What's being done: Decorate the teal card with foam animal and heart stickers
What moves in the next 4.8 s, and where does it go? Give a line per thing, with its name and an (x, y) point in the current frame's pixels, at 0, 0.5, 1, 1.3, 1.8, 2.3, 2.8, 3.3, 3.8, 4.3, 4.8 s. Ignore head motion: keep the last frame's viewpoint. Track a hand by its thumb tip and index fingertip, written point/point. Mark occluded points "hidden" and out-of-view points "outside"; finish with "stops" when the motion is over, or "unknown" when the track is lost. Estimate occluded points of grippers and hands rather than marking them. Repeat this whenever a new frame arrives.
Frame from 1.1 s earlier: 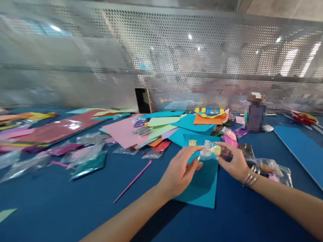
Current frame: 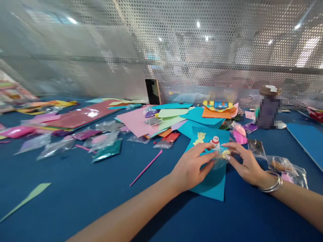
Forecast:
small clear bag of yellow clay: (222, 157) (220, 163) (221, 164) (220, 167) (223, 157) (238, 144) stops
left hand: (213, 160)/(220, 156) (215, 162)/(217, 161) (217, 163)/(218, 162) (217, 166)/(218, 163) (214, 158)/(214, 160) (212, 156)/(217, 153) (221, 168)/(223, 169) (223, 172)/(224, 173) (228, 181)/(237, 180) (239, 211)/(245, 197) (235, 206)/(243, 195)
right hand: (227, 157)/(221, 147) (225, 164)/(218, 156) (225, 159)/(224, 163) (224, 163)/(223, 170) (228, 148)/(226, 153) (244, 139)/(246, 127) (236, 152)/(230, 148) (236, 148)/(232, 146) (238, 146)/(233, 143) (240, 145)/(237, 138) (240, 144)/(236, 140)

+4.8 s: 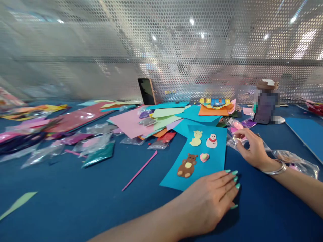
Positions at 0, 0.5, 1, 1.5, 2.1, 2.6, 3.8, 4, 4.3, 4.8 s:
left hand: (234, 205)/(242, 194) (237, 187)/(233, 186) (243, 233)/(246, 203) (241, 223)/(240, 184) (236, 206)/(232, 178) (237, 212)/(234, 184) (239, 210)/(233, 180) (238, 214)/(236, 184) (239, 218)/(238, 186) (240, 223)/(238, 187)
right hand: (238, 140)/(234, 137) (238, 141)/(234, 142) (237, 141)/(233, 144) stops

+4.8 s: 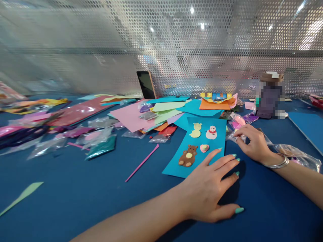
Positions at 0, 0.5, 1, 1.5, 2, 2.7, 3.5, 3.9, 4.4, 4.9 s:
small piece of yellow clay: (234, 174) (235, 175) (234, 173) (232, 171) (230, 169) (228, 167) (229, 168) (229, 168) hidden hidden
left hand: (241, 213)/(239, 179) (240, 214)/(244, 182) (237, 199)/(239, 174) (234, 191)/(233, 169) (235, 195)/(233, 170) (237, 207)/(234, 171) (236, 203)/(237, 172) (234, 194)/(230, 164) (238, 209)/(238, 172) (238, 212)/(237, 168)

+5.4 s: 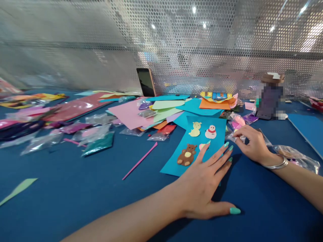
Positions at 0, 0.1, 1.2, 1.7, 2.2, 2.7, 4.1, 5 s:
left hand: (240, 215)/(234, 165) (240, 219)/(236, 168) (228, 181)/(233, 183) (230, 205)/(237, 186) (238, 238)/(242, 192) outside/(246, 193) (221, 166)/(224, 163) (216, 167)/(225, 151)
right hand: (239, 136)/(234, 139) (238, 136)/(234, 139) (238, 137)/(234, 139) (239, 137)/(235, 139) (238, 137)/(234, 139) (239, 138)/(234, 140) (229, 168)/(225, 169) (233, 155)/(227, 150)

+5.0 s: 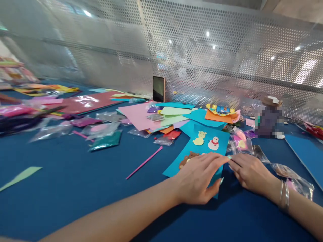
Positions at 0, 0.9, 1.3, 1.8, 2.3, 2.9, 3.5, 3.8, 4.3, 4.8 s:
left hand: (219, 177)/(229, 162) (221, 178)/(229, 172) (221, 177)/(229, 172) (221, 177)/(231, 169) (221, 176)/(230, 167) (220, 173)/(229, 168) (219, 174)/(228, 169) (219, 175)/(227, 171) (220, 176)/(226, 173) (220, 176)/(225, 174)
right hand: (233, 168)/(228, 163) (218, 218)/(224, 174) (219, 237)/(219, 175) (218, 239)/(221, 178) (219, 209)/(221, 176) (224, 199)/(218, 168) (246, 173)/(233, 166) (238, 185)/(222, 174) (220, 204)/(220, 180) (220, 202)/(221, 174)

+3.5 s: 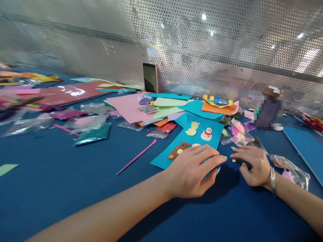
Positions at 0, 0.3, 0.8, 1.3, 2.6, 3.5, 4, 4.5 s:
small piece of yellow clay: (234, 160) hidden hidden hidden hidden (228, 162) stops
left hand: (216, 167)/(226, 162) (216, 168)/(224, 164) (217, 169)/(224, 166) (217, 170)/(222, 167) (216, 170)/(222, 167) (217, 173)/(222, 170) (218, 174)/(221, 173) (218, 176)/(222, 174)
right hand: (244, 165)/(231, 158) (236, 177)/(220, 166) (217, 197)/(218, 172) (217, 194)/(218, 167) (232, 166)/(221, 160) (233, 166)/(228, 168) (229, 172)/(228, 168) (225, 165)/(235, 157)

